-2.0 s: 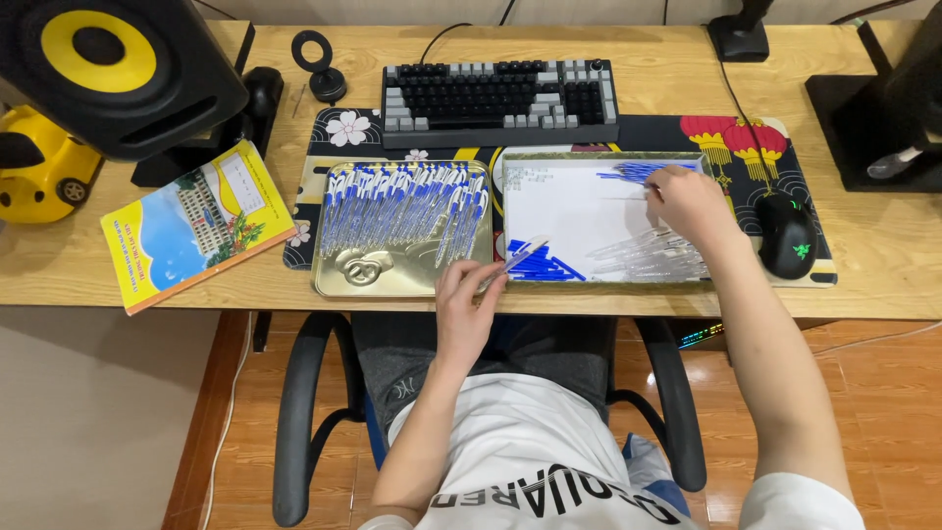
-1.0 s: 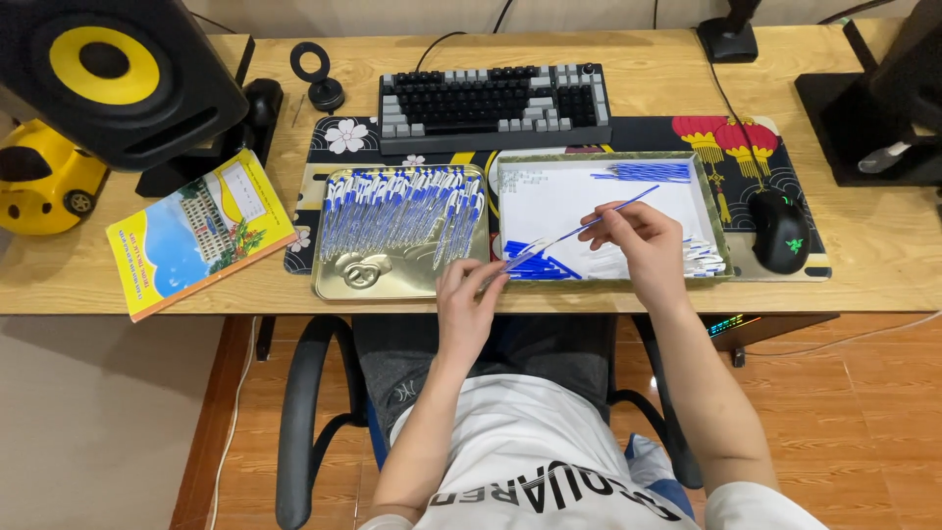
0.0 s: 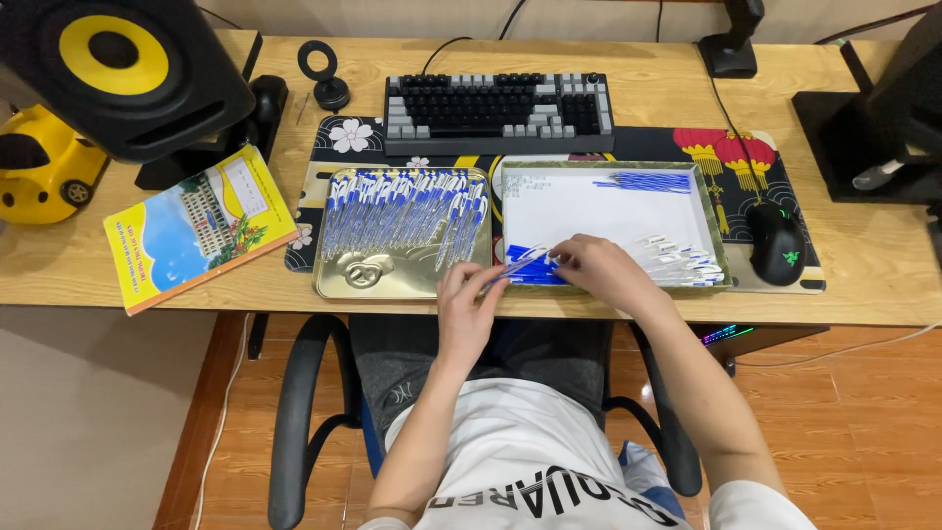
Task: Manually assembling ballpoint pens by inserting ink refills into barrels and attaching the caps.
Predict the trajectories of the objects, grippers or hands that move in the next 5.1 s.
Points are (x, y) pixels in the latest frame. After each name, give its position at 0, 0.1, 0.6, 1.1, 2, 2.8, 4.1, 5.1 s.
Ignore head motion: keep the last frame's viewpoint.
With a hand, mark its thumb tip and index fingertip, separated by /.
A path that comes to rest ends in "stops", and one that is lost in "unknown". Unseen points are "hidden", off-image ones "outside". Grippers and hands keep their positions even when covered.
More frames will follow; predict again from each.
blue pen cap: hidden (559, 259) (579, 234) (584, 233) (570, 242) (574, 243) (561, 248) hidden
left hand: (505, 283)/(503, 270) (505, 282)/(503, 270) (504, 281)/(501, 270) (505, 282)/(500, 271) (502, 282)/(500, 271) (510, 285)/(507, 271) (502, 273)/(504, 261) (521, 277)/(527, 260)
right hand: (560, 272)/(553, 256) (565, 272)/(556, 258) (580, 237)/(579, 218) (588, 230)/(596, 217) (567, 243)/(577, 228) (572, 242)/(576, 235) (560, 268)/(566, 228) (545, 274)/(541, 252)

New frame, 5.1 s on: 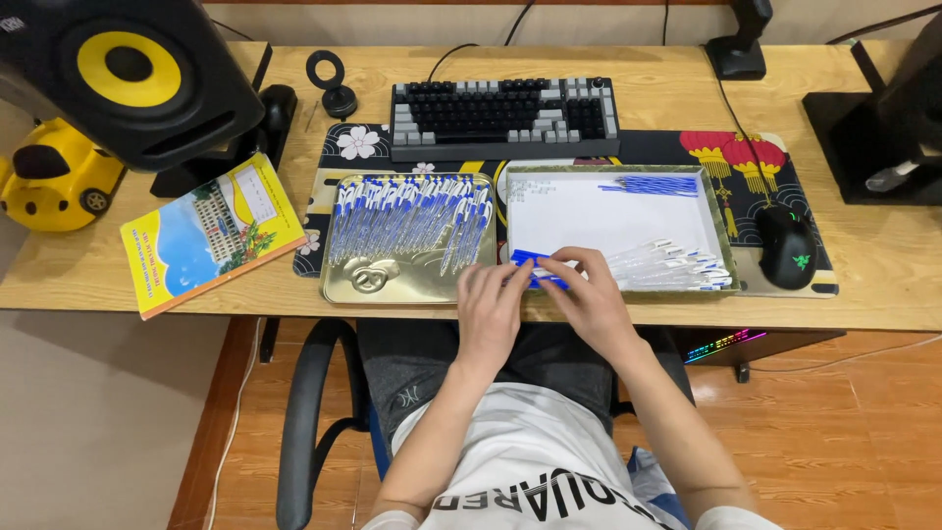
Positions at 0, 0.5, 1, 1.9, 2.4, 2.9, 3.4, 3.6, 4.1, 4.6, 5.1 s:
clear pen barrel with white clip: (537, 274) (527, 273) (533, 275) (533, 274) (543, 273) (545, 271) (541, 269) (544, 270) (546, 271) (548, 277) (522, 248)
left hand: (523, 281)/(530, 264) (516, 283)/(519, 265) (519, 287)/(527, 266) (526, 281)/(518, 257) (535, 281)/(530, 270) (536, 279)/(532, 264) (537, 279)/(531, 260) (533, 279)/(530, 267) (534, 280)/(534, 268) (539, 282)/(536, 265) (507, 274)/(508, 253)

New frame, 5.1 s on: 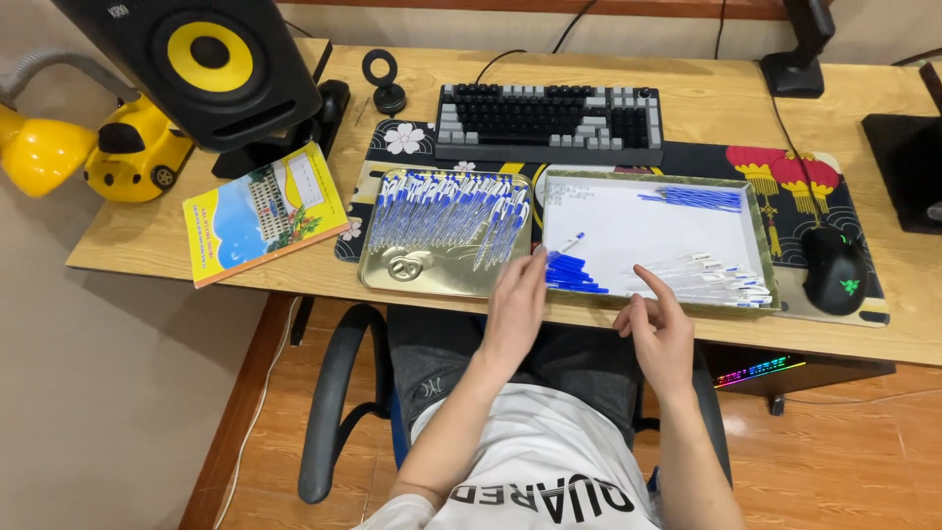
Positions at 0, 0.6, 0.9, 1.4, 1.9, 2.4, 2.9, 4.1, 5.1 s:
clear pen barrel with white clip: (559, 250) (474, 211) (521, 221) (601, 237) (685, 255) (586, 254) (525, 243) (539, 258) (543, 260)
clear pen barrel with white clip: hidden hidden hidden hidden (685, 255) (586, 254) (525, 243) (539, 258) (543, 260)
left hand: (543, 274)/(545, 253) (485, 223)/(483, 217) (507, 248)/(504, 244) (518, 252)/(503, 237) (532, 262)/(516, 249) (564, 273)/(573, 245) (505, 264)/(516, 244) (536, 266)/(537, 251) (540, 273)/(541, 256)
right hand: (637, 302)/(635, 267) (664, 279)/(652, 266) (689, 260)/(683, 249) (679, 268)/(676, 260) (673, 256)/(671, 252) (587, 257)/(578, 245) (591, 212)/(588, 205) (568, 240)/(573, 225) (794, 233)/(808, 226)

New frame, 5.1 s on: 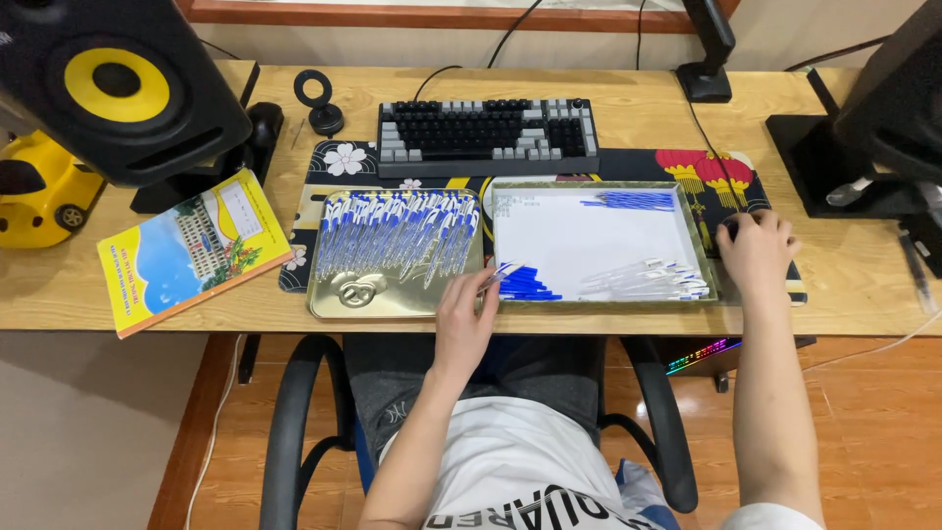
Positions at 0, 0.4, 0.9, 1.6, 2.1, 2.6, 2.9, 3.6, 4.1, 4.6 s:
blue ink refill: hidden hidden hidden (635, 202) (597, 231) (582, 237) (576, 237) (556, 250) (508, 259) hidden
right hand: (723, 228)/(734, 220) (736, 221)/(745, 226) (643, 214)/(644, 207) (629, 211)/(634, 196) (610, 228)/(601, 218) (579, 239)/(579, 230) (577, 234)/(578, 229) (547, 255)/(548, 248) (537, 259)/(530, 250) (536, 266)/(528, 251)

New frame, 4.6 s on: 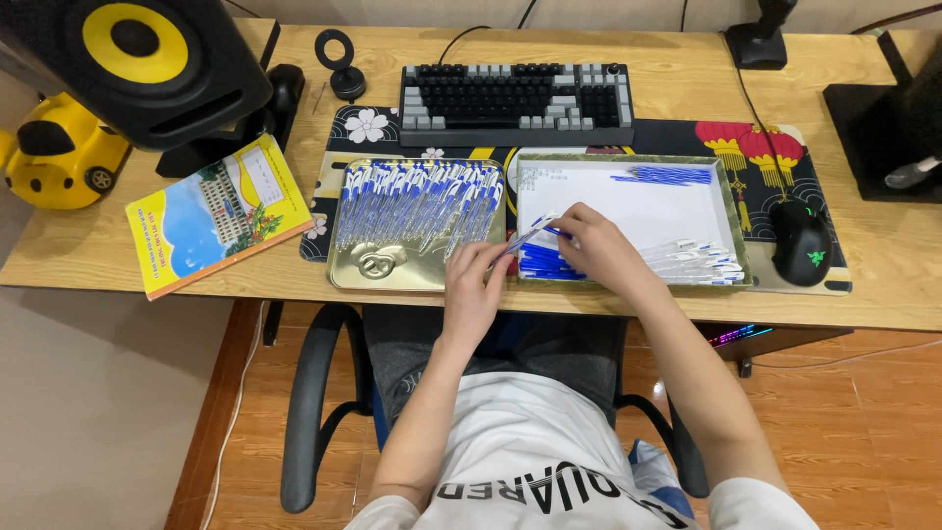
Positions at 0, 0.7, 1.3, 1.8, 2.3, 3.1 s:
clear pen barrel with white clip: (525, 236) (537, 242) (542, 244) (540, 245) (556, 269) (559, 246)
clear pen barrel with white clip: (525, 236) (537, 242) (542, 244) (540, 245) (556, 269) (559, 246)
blue pen cap: (559, 231) (602, 211) (591, 213) (585, 218) (589, 221) (596, 225)
left hand: (509, 258)/(508, 247) (516, 262)/(513, 251) (516, 264)/(516, 253) (519, 266)/(516, 254) (538, 273)/(540, 264) (534, 269)/(531, 254)
right hand: (561, 240)/(554, 224) (593, 217)/(593, 212) (576, 221)/(579, 215) (575, 230)/(580, 200) (583, 237)/(578, 185) (553, 249)/(556, 253)

